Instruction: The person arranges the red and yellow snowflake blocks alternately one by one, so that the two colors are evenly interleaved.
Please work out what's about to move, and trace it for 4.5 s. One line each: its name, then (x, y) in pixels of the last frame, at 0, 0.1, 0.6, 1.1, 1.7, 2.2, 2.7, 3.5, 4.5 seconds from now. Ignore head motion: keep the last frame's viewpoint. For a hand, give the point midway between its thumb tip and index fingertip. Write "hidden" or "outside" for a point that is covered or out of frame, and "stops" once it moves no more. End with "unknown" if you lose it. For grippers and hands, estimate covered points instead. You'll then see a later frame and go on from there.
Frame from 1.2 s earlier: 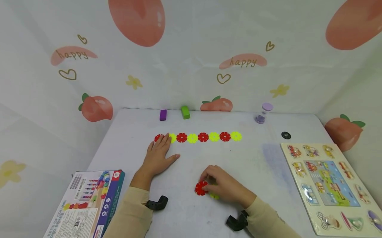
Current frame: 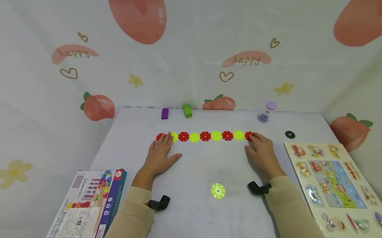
yellow snowflake block: (218, 191) (218, 191) (218, 191) (218, 191) (218, 191) (218, 191) (226, 184) (263, 135) (262, 134)
right hand: (249, 140) (248, 141) (247, 141) (246, 139) (237, 156) (216, 187) (218, 185) (266, 133) (256, 140)

